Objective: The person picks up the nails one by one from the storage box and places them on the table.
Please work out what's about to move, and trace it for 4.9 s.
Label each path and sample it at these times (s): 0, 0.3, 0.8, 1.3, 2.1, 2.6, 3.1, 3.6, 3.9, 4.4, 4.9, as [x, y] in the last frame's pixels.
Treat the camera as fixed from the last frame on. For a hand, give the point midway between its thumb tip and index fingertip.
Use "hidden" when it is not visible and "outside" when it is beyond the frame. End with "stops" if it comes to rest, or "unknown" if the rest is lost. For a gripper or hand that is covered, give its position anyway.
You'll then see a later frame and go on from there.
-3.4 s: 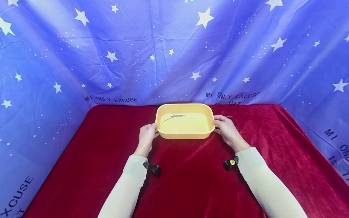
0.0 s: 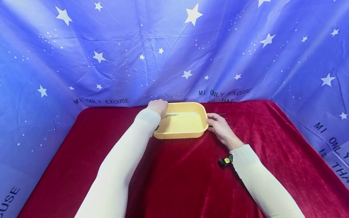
thin metal nail: hidden hidden hidden hidden hidden hidden hidden [173, 108] [165, 106] [145, 108] [134, 118]
left hand: [168, 111] [169, 110] [174, 109] [171, 112] [173, 114] [174, 113] [179, 111] [172, 108] [164, 107] [145, 109] [134, 118]

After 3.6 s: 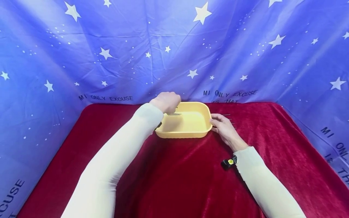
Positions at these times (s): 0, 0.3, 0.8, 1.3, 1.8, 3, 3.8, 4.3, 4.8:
thin metal nail: [178, 107] [170, 105] [150, 107] [138, 116] [133, 120] hidden hidden hidden [129, 123]
left hand: [177, 107] [169, 106] [149, 108] [139, 116] [132, 121] [132, 124] [134, 123] [136, 119] [141, 112]

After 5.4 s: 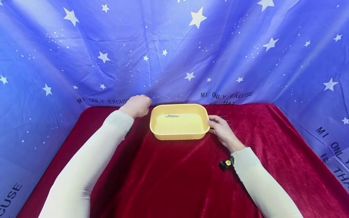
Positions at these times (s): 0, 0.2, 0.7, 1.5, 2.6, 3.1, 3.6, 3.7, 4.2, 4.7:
left hand: [151, 108] [157, 106] [166, 106] [178, 108] [185, 112] [183, 115] [182, 115] [181, 115] [181, 115] [181, 111]

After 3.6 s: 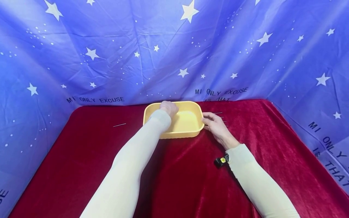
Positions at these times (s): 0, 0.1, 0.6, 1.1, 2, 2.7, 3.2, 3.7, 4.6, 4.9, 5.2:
thin metal nail: hidden hidden hidden hidden [155, 104] [135, 109] [127, 120] [123, 127] stops
left hand: [176, 113] [176, 113] [175, 113] [175, 109] [154, 105] [136, 111] [128, 120] [125, 128] stops

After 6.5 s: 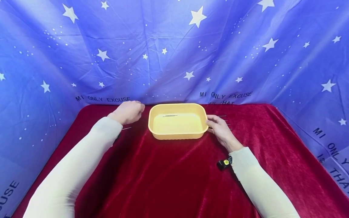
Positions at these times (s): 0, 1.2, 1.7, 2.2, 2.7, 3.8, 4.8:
left hand: [143, 114] [174, 104] [179, 109] [182, 112] [181, 114] [180, 114] [177, 116]

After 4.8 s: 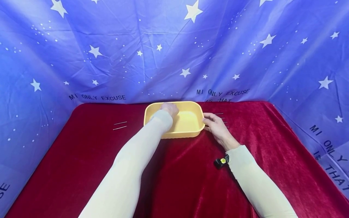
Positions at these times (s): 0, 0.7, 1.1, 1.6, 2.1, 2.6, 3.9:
thin metal nail: hidden hidden hidden [167, 108] [152, 109] [134, 115] [124, 130]
left hand: [174, 115] [175, 113] [174, 110] [167, 108] [153, 110] [135, 117] [124, 131]

